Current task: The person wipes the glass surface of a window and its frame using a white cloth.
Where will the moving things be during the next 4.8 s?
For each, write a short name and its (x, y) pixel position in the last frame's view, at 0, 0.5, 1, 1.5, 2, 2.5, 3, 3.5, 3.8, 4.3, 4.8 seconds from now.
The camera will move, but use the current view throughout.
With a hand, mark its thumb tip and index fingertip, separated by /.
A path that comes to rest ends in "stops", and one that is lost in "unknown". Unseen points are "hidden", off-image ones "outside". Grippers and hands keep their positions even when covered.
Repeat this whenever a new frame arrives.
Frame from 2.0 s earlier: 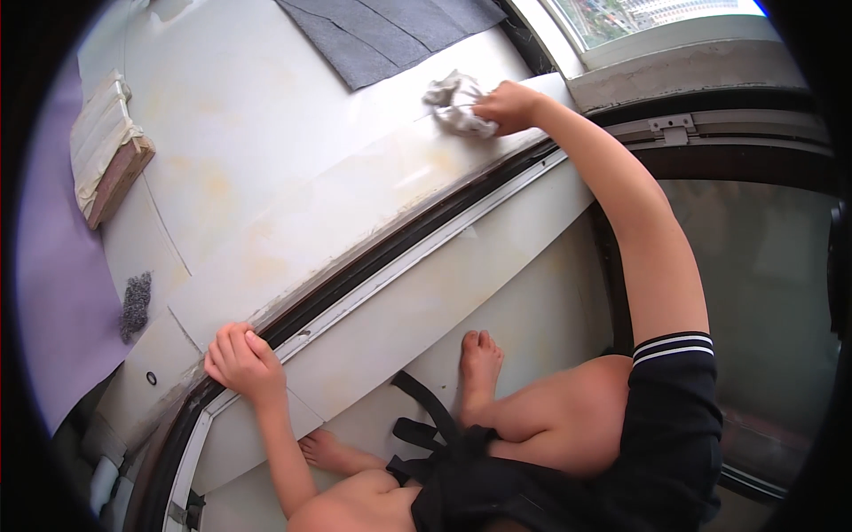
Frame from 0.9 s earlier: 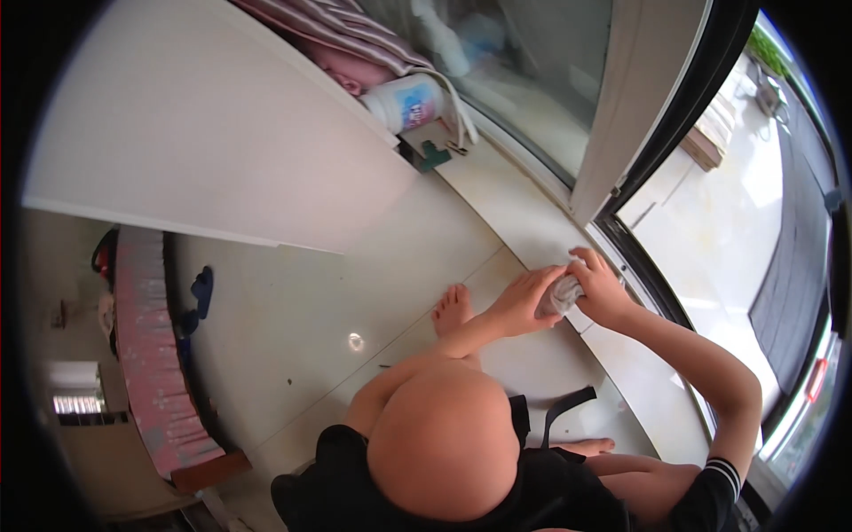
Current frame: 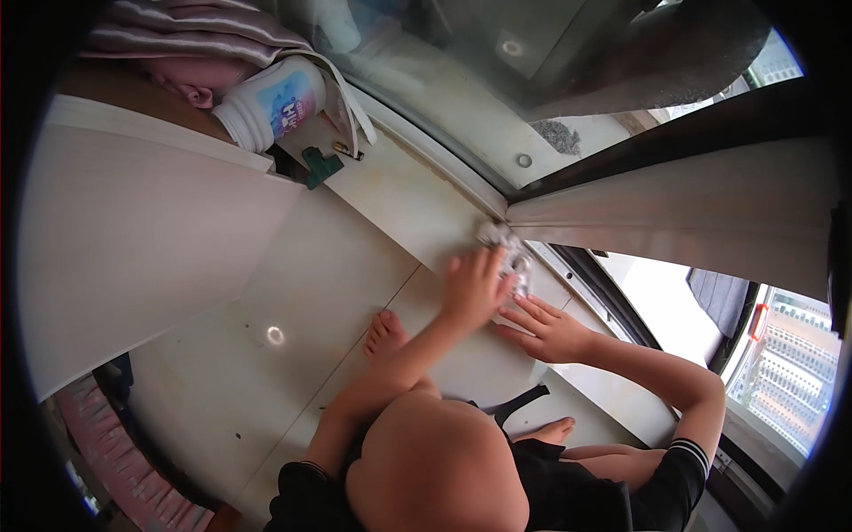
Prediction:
white cloth: (506, 255) (578, 321) (557, 316) (471, 235) (571, 355) (568, 342) (568, 321) (579, 262) (561, 266) (553, 276) (571, 244)
left hand: (503, 276)/(500, 247) (555, 346)/(570, 319) (549, 333)/(562, 307) (455, 225)/(437, 221) (547, 382)/(564, 349) (541, 353)/(556, 338) (544, 323)/(562, 308) (543, 256)/(542, 249) (539, 264)/(530, 262) (539, 272)/(534, 267) (557, 255)/(542, 264)
right hand: (523, 341)/(498, 328) (573, 361)/(555, 350) (562, 347)/(553, 322) (547, 330)/(533, 298) (552, 390)/(570, 339) (556, 365)/(566, 340) (569, 341)/(580, 316) (593, 252)/(596, 238) (572, 258)/(575, 257) (557, 272)/(557, 270) (581, 226)/(577, 228)

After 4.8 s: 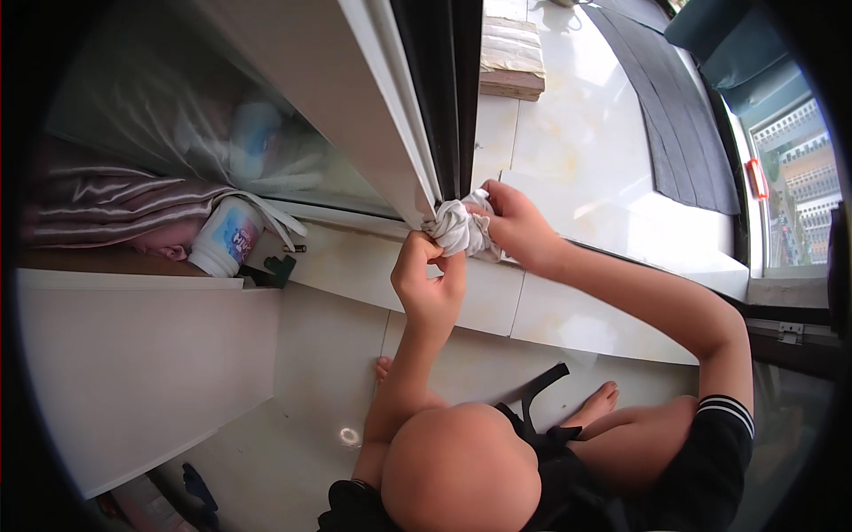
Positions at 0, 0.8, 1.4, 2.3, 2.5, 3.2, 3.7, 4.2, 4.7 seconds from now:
white cloth: (463, 226) (575, 318) (624, 315) (591, 365) (585, 387) hidden hidden hidden hidden
left hand: (454, 242)/(440, 256) (532, 338)/(541, 329) (481, 306)/(497, 288) unknown
right hand: (462, 208)/(471, 211) (585, 334)/(587, 318) (622, 331)/(631, 315) (601, 373)/(599, 364) (602, 399)/(595, 385) unknown

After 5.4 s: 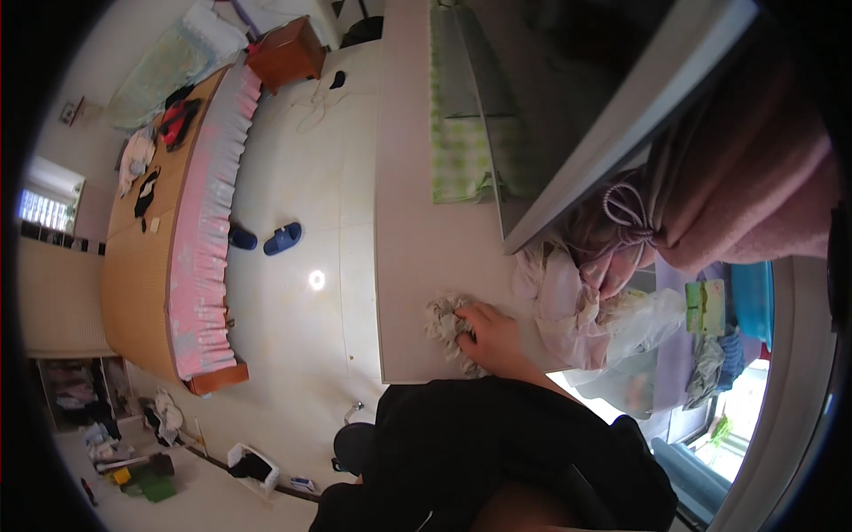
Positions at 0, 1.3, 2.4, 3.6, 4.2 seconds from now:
white cloth: (447, 327) (454, 319) (434, 312) (290, 339) (246, 321)
right hand: (464, 331)/(462, 311) (454, 341)/(457, 318) (440, 330)/(433, 311) (297, 346)/(284, 330) (251, 318)/(241, 307)

